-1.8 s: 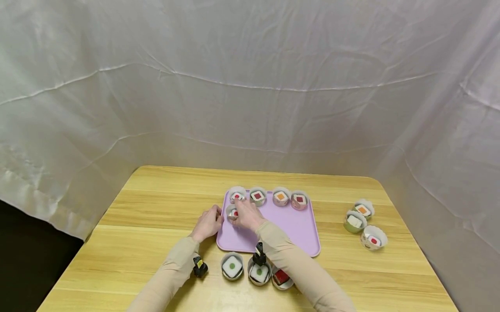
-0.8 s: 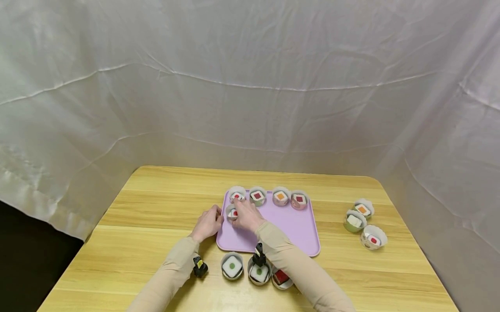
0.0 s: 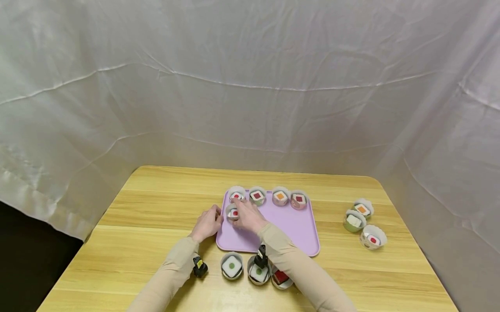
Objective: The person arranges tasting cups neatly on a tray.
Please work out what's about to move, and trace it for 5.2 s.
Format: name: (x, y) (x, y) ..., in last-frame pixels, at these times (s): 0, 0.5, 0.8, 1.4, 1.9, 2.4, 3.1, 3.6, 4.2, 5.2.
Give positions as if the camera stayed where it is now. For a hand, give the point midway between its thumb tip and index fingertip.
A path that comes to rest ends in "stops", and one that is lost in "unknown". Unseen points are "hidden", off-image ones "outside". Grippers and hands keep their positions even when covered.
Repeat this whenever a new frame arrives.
right hand: (234, 212) (234, 212) (236, 211) (242, 209) (254, 206) (274, 205) (317, 200) (339, 203) (343, 211) (347, 215)

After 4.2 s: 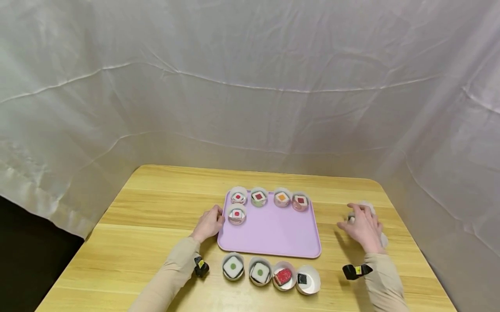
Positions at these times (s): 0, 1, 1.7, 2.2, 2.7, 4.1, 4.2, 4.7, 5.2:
green cup with pale-centered sushi: (355, 223) (356, 222) (356, 222) (355, 222) (356, 222) (352, 219) (351, 219) (341, 217) (330, 215)
right hand: (344, 213) (348, 217) (348, 219) (349, 219) (348, 218) (345, 216) (344, 215) (337, 212) (326, 210)

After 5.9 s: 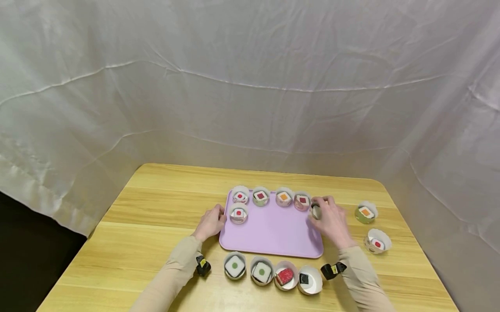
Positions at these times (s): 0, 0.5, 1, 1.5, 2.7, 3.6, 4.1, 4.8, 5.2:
green cup with pale-centered sushi: (318, 211) (307, 210) (296, 209) (286, 210) (269, 212) (264, 214) stops
right hand: (313, 209) (300, 208) (290, 207) (280, 209) (264, 210) (260, 213) stops

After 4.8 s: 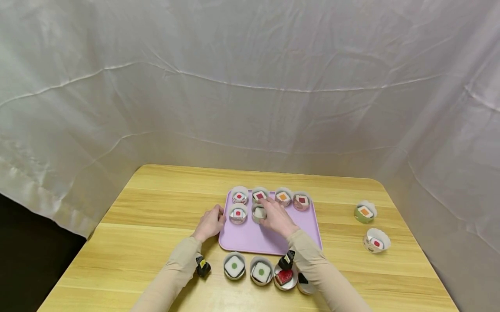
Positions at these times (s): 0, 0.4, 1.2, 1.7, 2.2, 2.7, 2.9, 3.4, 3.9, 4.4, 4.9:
right hand: (260, 213) (259, 212) (261, 212) (263, 211) (266, 211) (272, 213) (274, 213) (284, 214) (306, 212) (331, 206) (350, 202)

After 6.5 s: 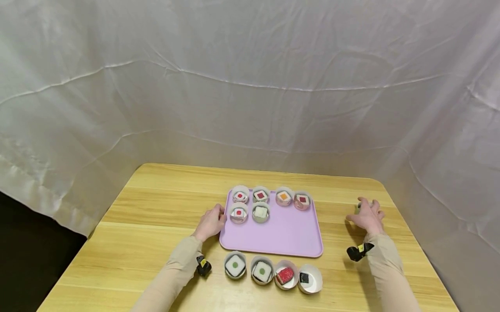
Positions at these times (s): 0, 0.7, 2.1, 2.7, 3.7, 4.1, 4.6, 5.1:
green cup with orange-centered sushi: (366, 211) (366, 211) (366, 210) (365, 210) (362, 204) (358, 201) (354, 199) (349, 197)
right hand: (355, 207) (360, 207) (362, 208) (363, 207) (363, 198) (361, 195) (357, 192) (351, 189)

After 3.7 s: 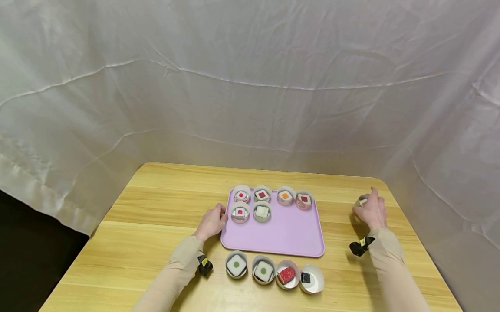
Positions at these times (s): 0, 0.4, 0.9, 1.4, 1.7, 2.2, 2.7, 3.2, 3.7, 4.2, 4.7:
green cup with orange-centered sushi: (364, 205) (360, 201) (356, 199) (351, 197) (346, 197) (339, 197) (331, 197) (323, 199) (314, 201) (305, 203) (298, 206)
right hand: (365, 198) (363, 195) (359, 192) (354, 189) (349, 189) (340, 189) (331, 190) (322, 192) (313, 194) (305, 197) (297, 199)

